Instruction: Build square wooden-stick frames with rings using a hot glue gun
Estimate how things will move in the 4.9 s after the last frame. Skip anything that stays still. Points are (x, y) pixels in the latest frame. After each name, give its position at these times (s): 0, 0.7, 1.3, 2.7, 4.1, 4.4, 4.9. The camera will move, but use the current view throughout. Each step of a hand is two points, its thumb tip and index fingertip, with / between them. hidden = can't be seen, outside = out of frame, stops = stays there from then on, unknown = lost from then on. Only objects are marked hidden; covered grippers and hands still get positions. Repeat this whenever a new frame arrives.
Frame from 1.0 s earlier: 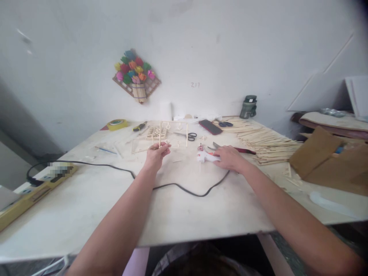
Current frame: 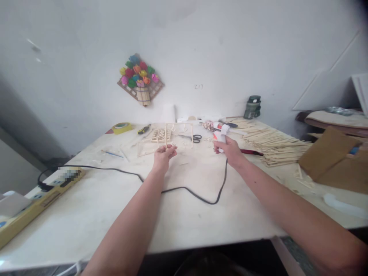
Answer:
white hot glue gun: (219, 133) (208, 153) (203, 156) stops
square wooden-stick frame: (179, 136) (170, 134) (172, 135) (181, 139) stops
left hand: (175, 147)/(172, 147) (168, 144)/(165, 145) (170, 145)/(166, 145) (177, 146)/(175, 147) stops
right hand: (215, 141)/(216, 143) (219, 156)/(210, 148) (202, 158)/(197, 156) (192, 141)/(193, 143) stops

